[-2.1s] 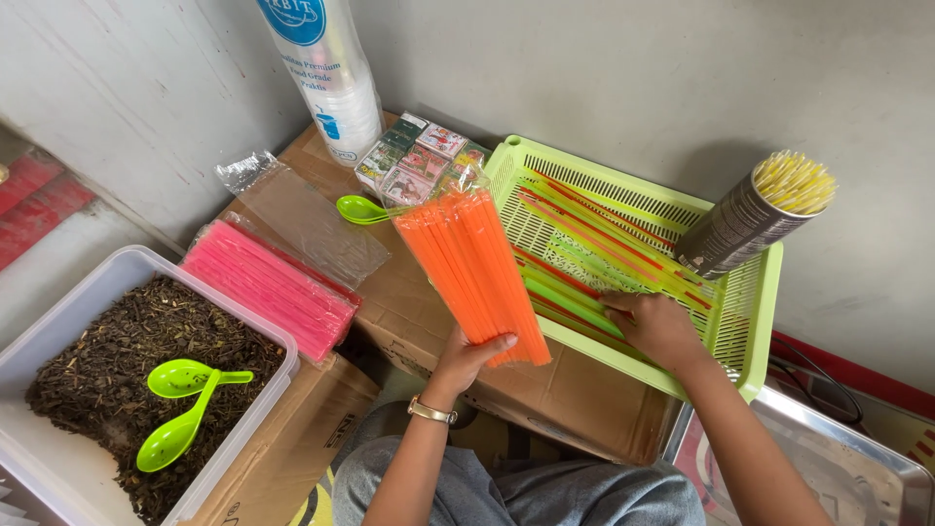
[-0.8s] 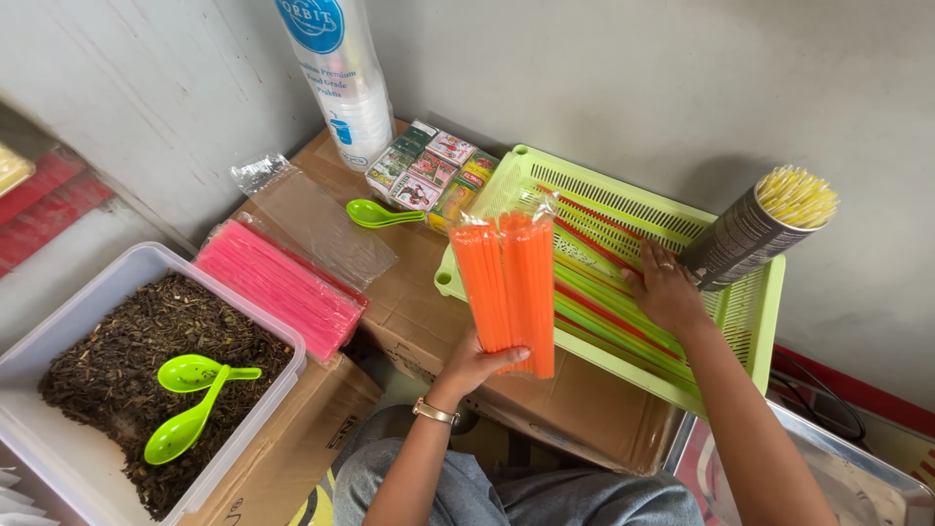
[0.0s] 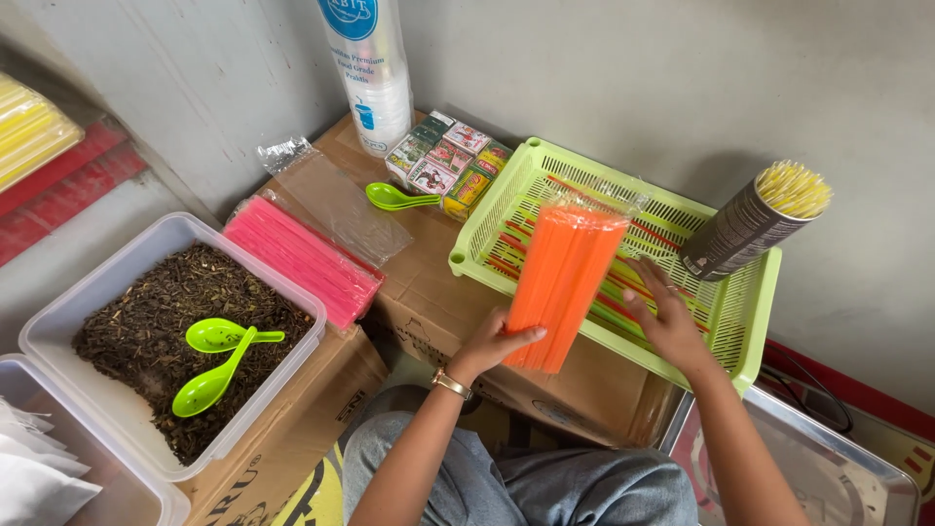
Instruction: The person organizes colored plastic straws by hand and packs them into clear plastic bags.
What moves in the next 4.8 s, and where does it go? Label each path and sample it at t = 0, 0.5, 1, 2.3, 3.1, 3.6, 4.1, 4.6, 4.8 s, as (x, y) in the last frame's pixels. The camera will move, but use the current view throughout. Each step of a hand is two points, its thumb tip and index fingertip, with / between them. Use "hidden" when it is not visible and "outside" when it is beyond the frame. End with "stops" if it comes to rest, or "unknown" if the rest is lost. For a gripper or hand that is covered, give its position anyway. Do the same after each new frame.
bag of orange straws: (564, 283) (602, 304) (596, 303) (577, 306) (582, 300) (546, 337) (441, 293) (339, 221) (331, 233)
left hand: (540, 336)/(535, 342) (562, 325)/(563, 292) (577, 335)/(583, 274) (562, 260)/(583, 276) (564, 266)/(564, 257) (546, 277)/(545, 283) (424, 203)/(428, 230) (316, 173)/(320, 188) (301, 192)/(302, 205)
right hand: (628, 296)/(626, 261) (587, 328)/(593, 307) (596, 325)/(600, 287) (658, 271)/(643, 274) (614, 295)/(641, 270) (564, 289)/(554, 258) (485, 195)/(481, 192) (363, 151)/(365, 148) (354, 169)/(357, 171)

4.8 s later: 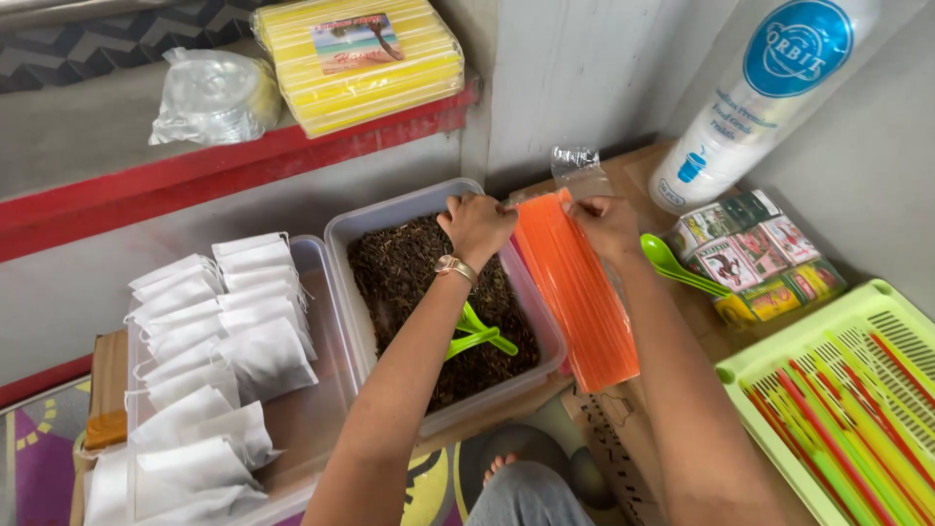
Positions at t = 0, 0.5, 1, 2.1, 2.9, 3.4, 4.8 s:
bag of orange straws: (574, 288) (538, 286) (531, 290) stops
clear plastic bag: (592, 190) (592, 190) (592, 190) (535, 217) (901, 409) outside outside
left hand: (512, 215)/(503, 226) (477, 223)/(464, 217) (483, 242)/(484, 231) (478, 254)/(470, 241) (690, 293)/(684, 276) (913, 473)/(868, 480) outside
right hand: (568, 207)/(567, 209) (529, 212)/(530, 214) (503, 228)/(501, 223) (546, 226)/(542, 224) (752, 275)/(716, 252) outside outside

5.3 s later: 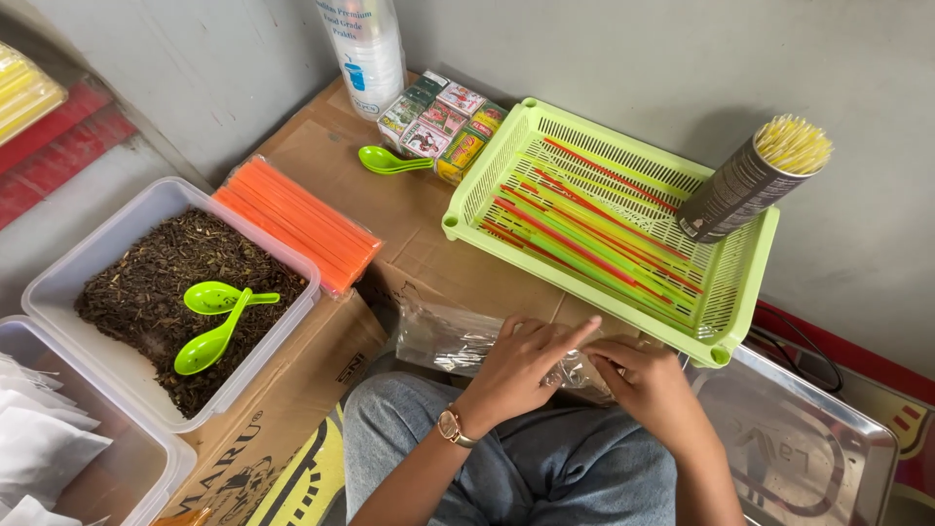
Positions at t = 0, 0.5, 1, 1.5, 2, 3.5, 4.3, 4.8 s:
clear plastic bag: (479, 345) (470, 349) (479, 306) (513, 299) (510, 291) (498, 301) (482, 323) (484, 323)
green straw: hidden hidden hidden hidden hidden hidden (585, 242) (669, 202)
left hand: (549, 364)/(592, 319) (545, 359)/(586, 316) (552, 296)/(596, 228) (555, 293)/(574, 246) (570, 301)/(566, 218) (566, 274)/(550, 231) (549, 255)/(506, 225) (546, 261)/(510, 227)
right hand: (598, 359)/(586, 348) (579, 373)/(570, 364) (581, 310)/(575, 278) (576, 283)/(560, 258) (577, 254)/(560, 238) (605, 275)/(599, 259) (604, 258)/(602, 248) (662, 209)/(663, 193)

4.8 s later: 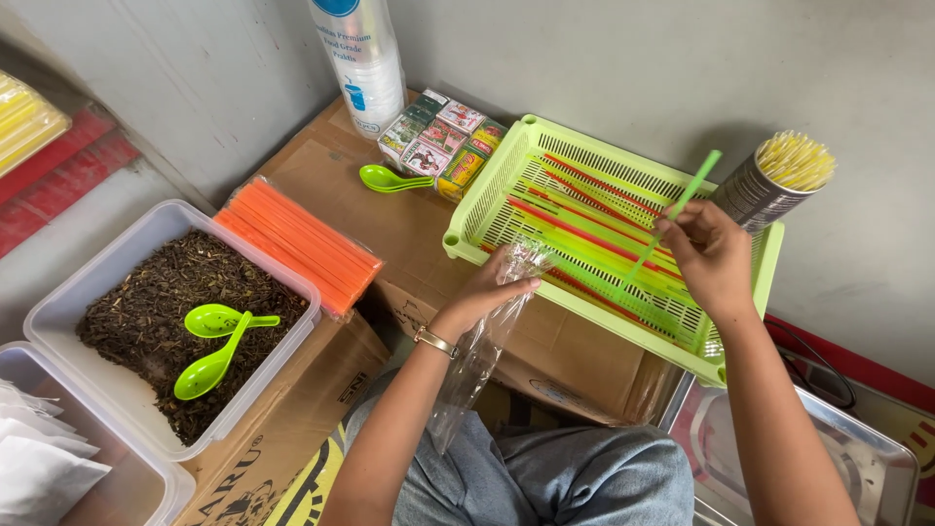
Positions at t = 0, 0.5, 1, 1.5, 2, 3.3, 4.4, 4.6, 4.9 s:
clear plastic bag: (482, 346) (521, 337) (559, 326) (554, 325) (558, 320) (575, 311) (529, 339) (522, 347) (514, 352)
green straw: (668, 222) (707, 215) (684, 204) (572, 324) (564, 339) (594, 336) (558, 351) (546, 359) (536, 363)
left hand: (544, 284)/(508, 247) (575, 313)/(546, 249) (605, 309)/(570, 250) (606, 302)/(553, 235) (600, 308)/(549, 233) (554, 273)/(560, 284) (544, 309)/(541, 302) (546, 321)/(537, 306) (548, 329)/(546, 300)
right hand: (661, 229)/(662, 214) (698, 225)/(718, 205) (665, 226)/(751, 140) (624, 262)/(622, 239) (610, 281)/(599, 277) (584, 298)/(580, 259) (615, 290)/(609, 280) (612, 285)/(611, 275) (607, 285)/(610, 280)

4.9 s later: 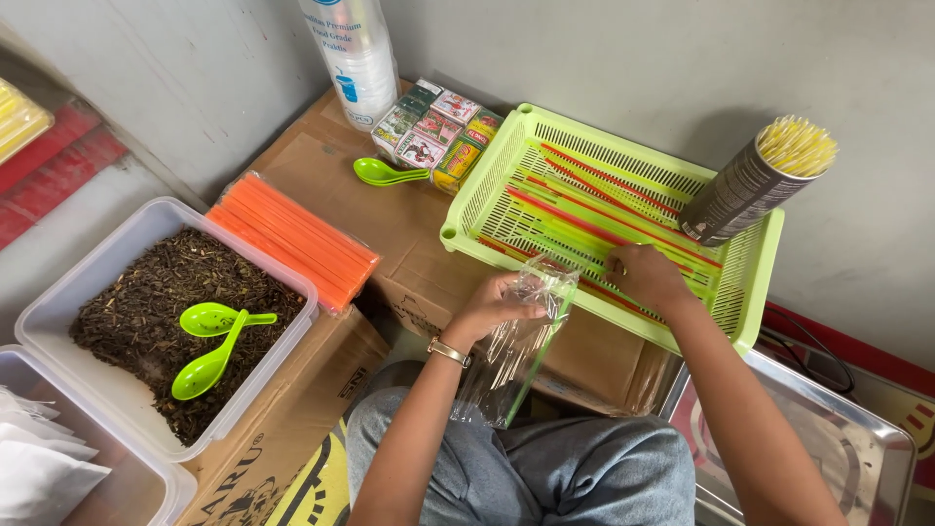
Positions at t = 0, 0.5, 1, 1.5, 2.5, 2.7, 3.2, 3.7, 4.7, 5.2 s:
clear plastic bag: (514, 345) (526, 339) (523, 342) (540, 333) (568, 325) (570, 324) (564, 321) (569, 313) (557, 316) (574, 276)
green straw: (536, 355) (551, 349) (550, 354) (567, 343) (592, 344) (597, 347) (590, 342) (589, 340) (555, 346) (539, 298)
green straw: (592, 257) (690, 203) (691, 227) (789, 189) (657, 187) (637, 216) (631, 244) (589, 325) (550, 343) (544, 295)
left hand: (548, 321)/(545, 292) (533, 306)/(535, 285) (544, 300)/(535, 290) (570, 285)/(567, 257) (590, 286)/(601, 279) (592, 282)/(601, 272) (589, 271)/(602, 270) (583, 253)/(593, 253) (585, 319)/(577, 305) (551, 310)/(554, 305)
right hand: (607, 275)/(609, 270) (653, 248)/(648, 236) (691, 216)/(696, 202) outside/(890, 160) (638, 192)/(749, 79) (621, 217)/(726, 89) (628, 225)/(662, 150) (605, 266)/(631, 190) (592, 291)/(592, 282) (584, 305)/(581, 281)

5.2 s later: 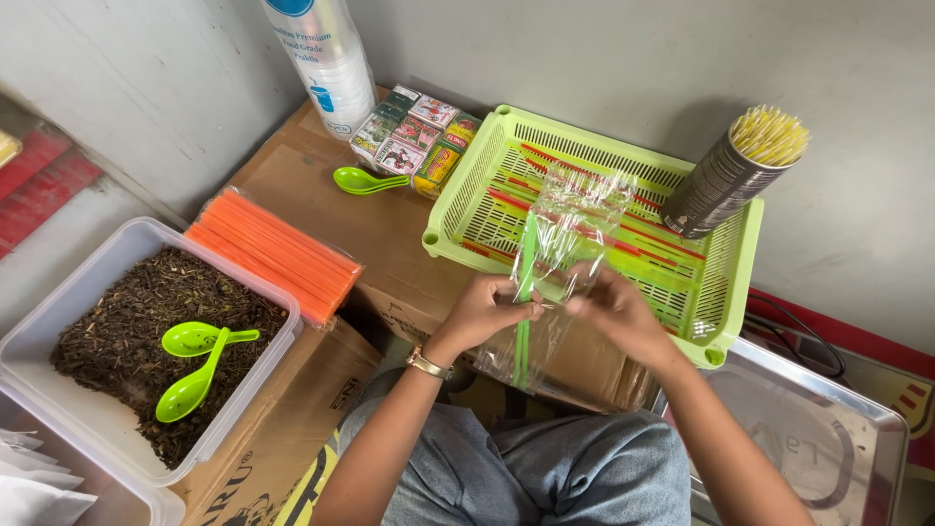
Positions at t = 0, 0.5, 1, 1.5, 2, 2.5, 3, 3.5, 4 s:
clear plastic bag: (557, 278) (540, 255) (506, 234) (534, 237) (554, 259) (564, 286) (561, 287) (540, 294) (539, 293)
green straw: (523, 301) (514, 286) (496, 266) (531, 266) (548, 280) (523, 302) (518, 307) (498, 302) (497, 302)
green straw: (527, 298) (518, 284) (501, 265) (535, 265) (552, 280) (528, 301) (522, 307) (502, 302) (502, 301)
left hand: (535, 313)/(539, 308) (533, 291)/(534, 284) (540, 295)/(541, 269) (557, 314)/(555, 275) (562, 329)/(553, 296) (539, 316)/(541, 306) (532, 316)/(530, 303) (510, 308)/(514, 289) (510, 308)/(514, 288)
right hand: (568, 306)/(565, 282) (537, 345)/(532, 333) (536, 362)/(532, 355) (538, 362)/(536, 360) (564, 310)/(562, 287) (560, 318)/(561, 311) (619, 287)/(612, 278) (618, 279)/(615, 268) (613, 273)/(608, 266)

